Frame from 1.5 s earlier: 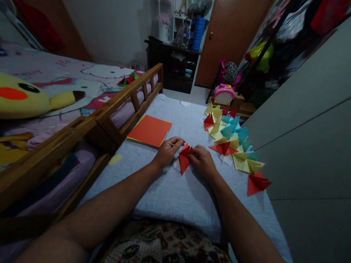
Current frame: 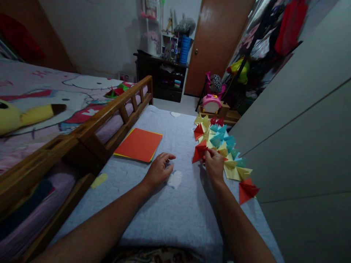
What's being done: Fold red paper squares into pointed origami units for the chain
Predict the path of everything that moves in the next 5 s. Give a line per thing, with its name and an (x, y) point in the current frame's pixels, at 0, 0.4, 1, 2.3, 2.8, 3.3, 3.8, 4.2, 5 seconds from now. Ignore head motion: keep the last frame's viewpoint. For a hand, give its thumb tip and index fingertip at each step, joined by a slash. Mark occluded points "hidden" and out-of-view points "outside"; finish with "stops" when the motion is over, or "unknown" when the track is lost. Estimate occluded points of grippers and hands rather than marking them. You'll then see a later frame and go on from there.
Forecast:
red folded origami unit: (200, 151) (204, 148) stops
left hand: (171, 165)/(176, 160) (172, 166)/(176, 160) (172, 166)/(176, 161) (172, 166)/(176, 161) (171, 162)/(174, 161) (173, 165)/(176, 165) (137, 143)/(139, 138) (132, 146)/(130, 140) (132, 148)/(132, 141)
right hand: (206, 150)/(202, 150) (203, 150)/(205, 146) (200, 154)/(205, 143) (198, 150)/(204, 145) (194, 153)/(197, 147) (180, 162)/(176, 160) (168, 164)/(165, 160) (148, 168)/(156, 145) (151, 162)/(153, 144)

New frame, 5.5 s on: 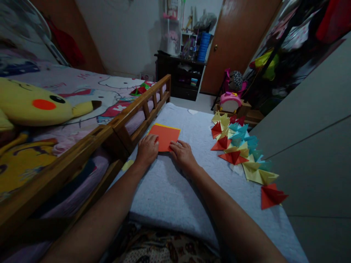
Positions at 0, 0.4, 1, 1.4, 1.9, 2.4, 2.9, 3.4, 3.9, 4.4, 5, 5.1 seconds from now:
red paper sheet: (163, 140) (165, 140) (176, 141) (196, 163) (199, 174) stops
left hand: (157, 142)/(160, 138) (158, 140)/(160, 137) (158, 139)/(162, 136) (176, 168)/(187, 158) (183, 181)/(188, 183) (180, 174)/(187, 163) (184, 177)/(185, 173) (198, 193)/(200, 177) (197, 195)/(200, 178) (198, 195)/(200, 176) (193, 165)/(190, 159) (192, 165)/(191, 160)
right hand: (170, 152)/(167, 147) (171, 151)/(167, 150) (193, 149)/(187, 150) (203, 180)/(196, 176) (210, 191)/(201, 182) (207, 175)/(207, 170) (207, 175)/(204, 177) stops

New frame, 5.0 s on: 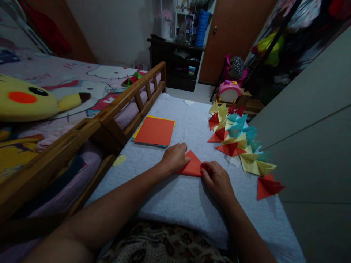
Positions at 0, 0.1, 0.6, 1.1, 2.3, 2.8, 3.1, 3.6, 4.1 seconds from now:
left hand: (188, 158)/(186, 152) (188, 158)/(187, 152) (188, 158)/(190, 151) (190, 159)/(190, 157) (197, 156)/(194, 157) (196, 156)/(195, 158) (196, 156)/(194, 158) (195, 156)/(194, 157) (192, 153)/(191, 156)
right hand: (204, 170)/(201, 167) (204, 170)/(201, 168) (204, 170)/(200, 168) (204, 171)/(201, 169) (199, 159)/(199, 165) (198, 159)/(199, 165) (197, 159)/(199, 165) (197, 161)/(199, 168) (197, 162)/(196, 159)

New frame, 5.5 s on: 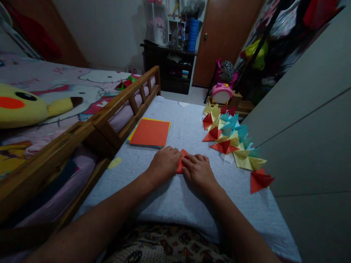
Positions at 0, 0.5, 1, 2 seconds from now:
left hand: (180, 160)/(180, 160) (173, 186)/(178, 173) (154, 185)/(160, 177) (171, 187)/(176, 178)
right hand: (183, 167)/(181, 165) (186, 167)/(181, 163) (189, 166)/(183, 161) (198, 168)/(200, 148)

